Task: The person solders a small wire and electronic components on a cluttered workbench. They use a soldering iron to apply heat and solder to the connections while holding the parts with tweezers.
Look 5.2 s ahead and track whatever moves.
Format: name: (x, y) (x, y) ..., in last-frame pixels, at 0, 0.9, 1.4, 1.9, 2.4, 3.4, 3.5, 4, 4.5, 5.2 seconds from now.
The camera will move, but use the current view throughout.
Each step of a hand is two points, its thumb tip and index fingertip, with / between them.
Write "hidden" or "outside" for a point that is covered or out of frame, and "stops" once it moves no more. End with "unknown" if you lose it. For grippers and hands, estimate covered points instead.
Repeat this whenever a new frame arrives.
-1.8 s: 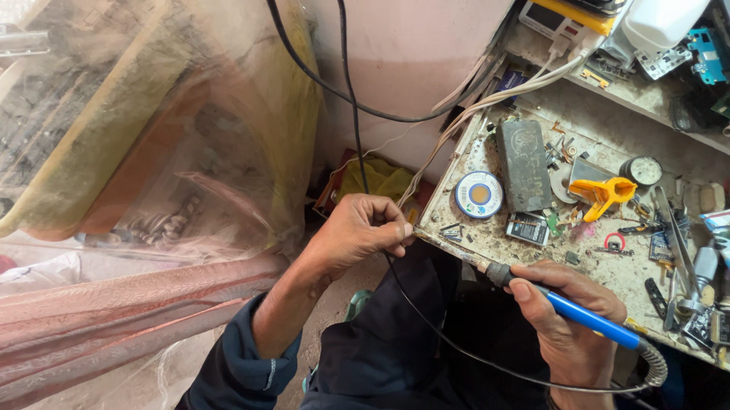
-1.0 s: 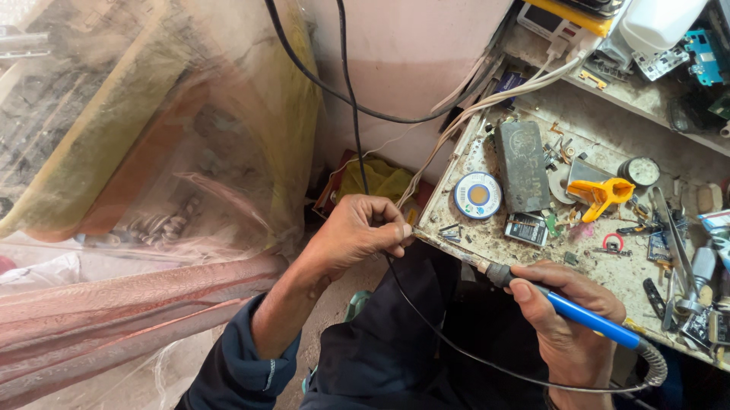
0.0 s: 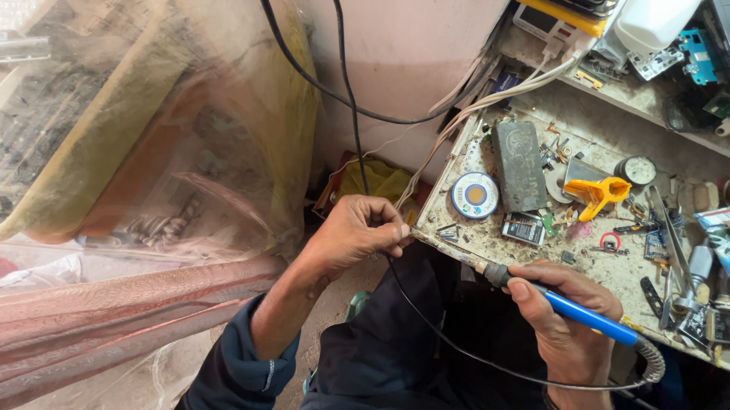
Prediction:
blue-handled soldering iron: (536, 290) (534, 289) (533, 289) (521, 315) (513, 317) stops
right hand: (513, 283)/(518, 268) (510, 283)/(516, 266) (510, 284)/(513, 268) (507, 303)/(518, 285) (496, 305)/(507, 293) (489, 301)/(501, 289) stops

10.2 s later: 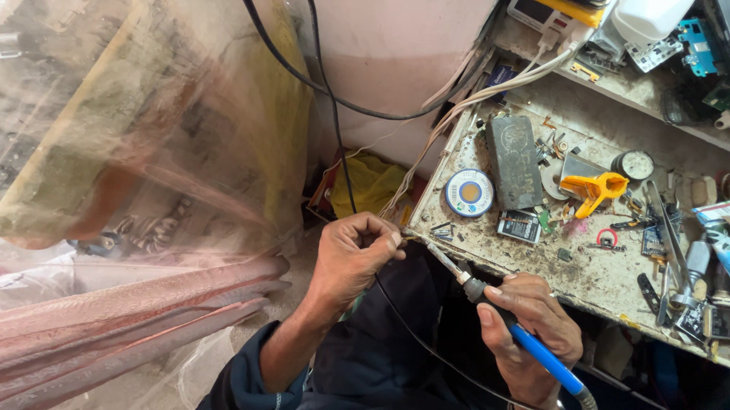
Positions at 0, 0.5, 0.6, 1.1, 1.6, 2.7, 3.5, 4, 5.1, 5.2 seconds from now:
blue-handled soldering iron: (503, 317) (503, 317) (504, 316) (505, 317) (505, 318) (505, 318) (514, 322) (499, 331) (493, 328) (493, 328)
left hand: (396, 235)/(395, 241) (396, 236)/(396, 240) (396, 236)/(396, 240) (397, 235)/(397, 239) (397, 234)/(397, 238) (395, 234)/(396, 239) (395, 236)/(398, 240) (396, 249)/(402, 256) stops
right hand: (479, 302)/(492, 290) (479, 301)/(492, 289) (481, 300)/(493, 288) (482, 302)/(494, 289) (482, 303)/(494, 291) (482, 301)/(495, 289) (487, 310)/(504, 293) (471, 321)/(485, 307) (465, 320)/(479, 304) (467, 320)/(480, 304)

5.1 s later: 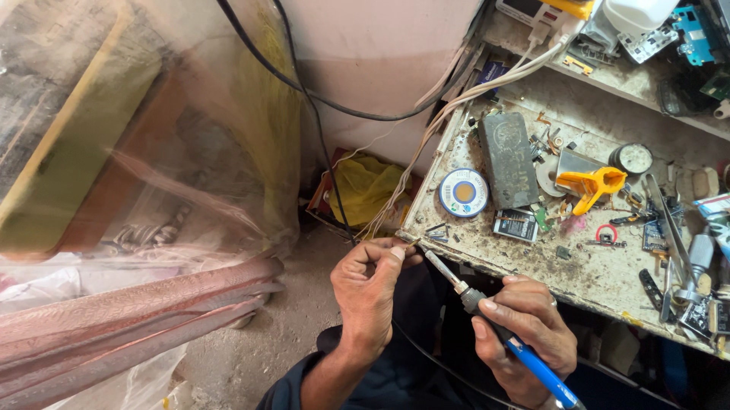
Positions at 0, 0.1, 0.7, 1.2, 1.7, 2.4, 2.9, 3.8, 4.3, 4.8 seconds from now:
blue-handled soldering iron: (500, 329) (500, 329) (512, 326) (512, 326) (525, 329) (519, 322) (516, 324) (517, 324) (516, 325) (555, 322)
small thin wire component: (411, 245) (411, 245) (412, 243) (412, 243) (411, 244) (408, 245) (405, 247) (406, 249) (404, 252) (436, 256)
left hand: (397, 250)/(401, 258) (397, 250)/(401, 258) (397, 248)/(403, 257) (397, 249)/(403, 256) (397, 249)/(402, 259) (396, 251)/(398, 259) (388, 252)/(390, 259) (390, 254)/(392, 260) (387, 254)/(385, 266) (417, 259)/(421, 262)
right hand: (471, 321)/(485, 305) (472, 322)/(486, 305) (492, 313)/(505, 300) (492, 311)/(504, 300) (508, 316)/(514, 302) (504, 306)/(509, 295) (499, 307)/(506, 296) (501, 306)/(508, 296) (499, 307)/(506, 296) (543, 320)/(556, 288)

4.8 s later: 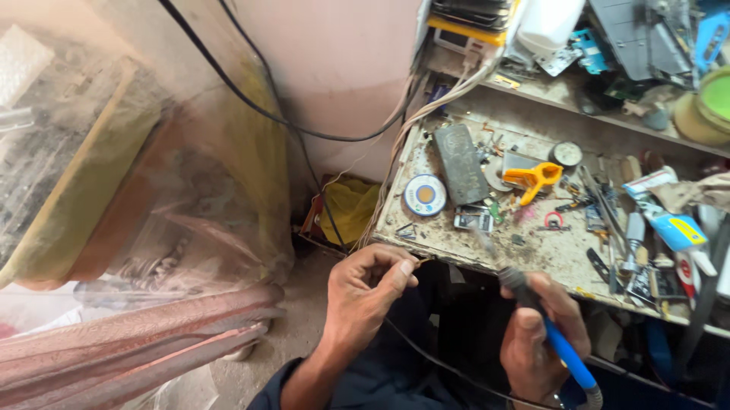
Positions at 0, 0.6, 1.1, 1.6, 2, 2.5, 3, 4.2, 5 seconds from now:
blue-handled soldering iron: (536, 311) (619, 349) (625, 360) (620, 357) (607, 360) (627, 371) (620, 367) stops
small thin wire component: (422, 261) (501, 259) (504, 265) (519, 271) (525, 273) (532, 275) stops
left hand: (405, 265)/(409, 268) (494, 258)/(474, 252) (495, 262)/(472, 260) (505, 285)/(505, 272) (511, 285)/(511, 268) (505, 292)/(520, 269) (515, 292)/(523, 269) stops
right hand: (524, 310)/(534, 280) (604, 343)/(619, 323) (608, 355)/(623, 334) (603, 350)/(615, 331) (593, 350)/(603, 336) (603, 343)/(609, 343) (596, 339)/(607, 338) stops

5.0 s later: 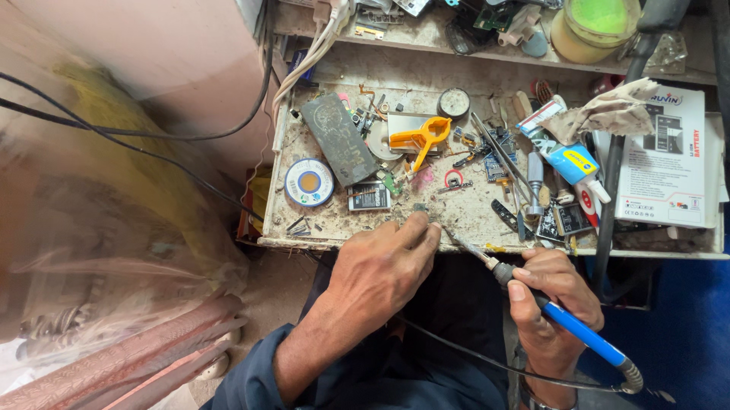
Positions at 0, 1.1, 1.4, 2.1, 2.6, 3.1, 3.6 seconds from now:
blue-handled soldering iron: (536, 298) (533, 299) (533, 300) (533, 301) (535, 301) (544, 335) (530, 340)
right hand: (511, 278)/(522, 272) (509, 277)/(521, 273) (507, 279)/(519, 274) (507, 277)/(518, 274) (509, 277)/(520, 274) (528, 320)/(547, 306) (512, 324)/(531, 313)

